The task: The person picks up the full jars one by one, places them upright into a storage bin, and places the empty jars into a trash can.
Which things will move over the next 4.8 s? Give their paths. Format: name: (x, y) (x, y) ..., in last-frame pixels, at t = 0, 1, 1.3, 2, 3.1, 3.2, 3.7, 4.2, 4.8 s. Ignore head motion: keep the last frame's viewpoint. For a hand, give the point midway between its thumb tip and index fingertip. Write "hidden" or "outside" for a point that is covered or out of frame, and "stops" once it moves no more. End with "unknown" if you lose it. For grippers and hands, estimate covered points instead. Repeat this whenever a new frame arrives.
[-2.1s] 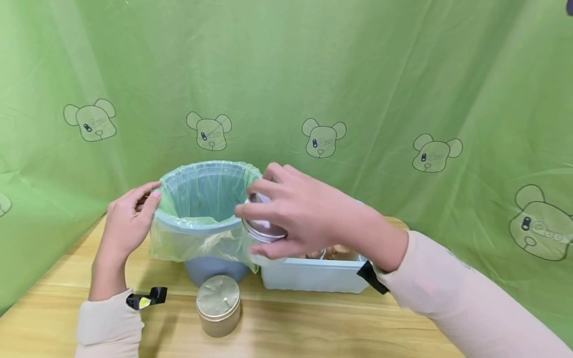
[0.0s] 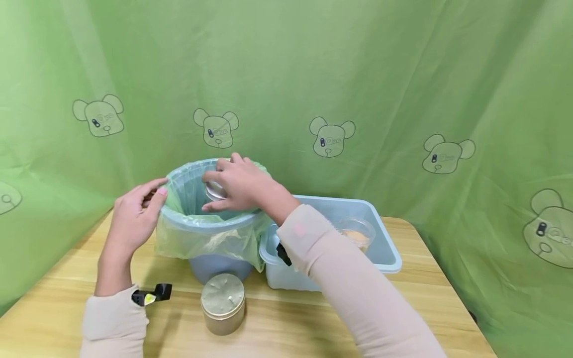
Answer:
right hand: (219, 196) (212, 195) (208, 213) (212, 269) (226, 331) (227, 330) (230, 316) (229, 321) (230, 321)

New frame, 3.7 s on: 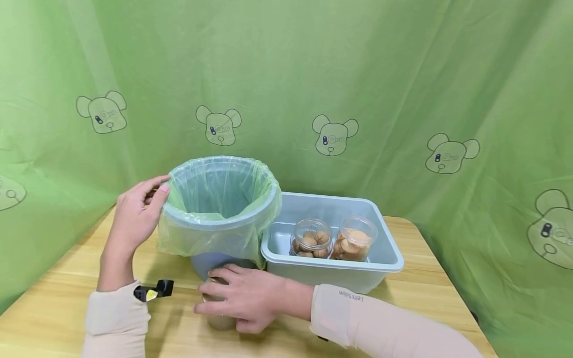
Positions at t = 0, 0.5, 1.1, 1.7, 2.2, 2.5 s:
clear jar with gold lid: (222, 302) (222, 307) (223, 308) (199, 309) (165, 292) (154, 246)
right hand: (232, 313) (230, 318) (231, 318) (206, 320) (169, 299) (155, 255)

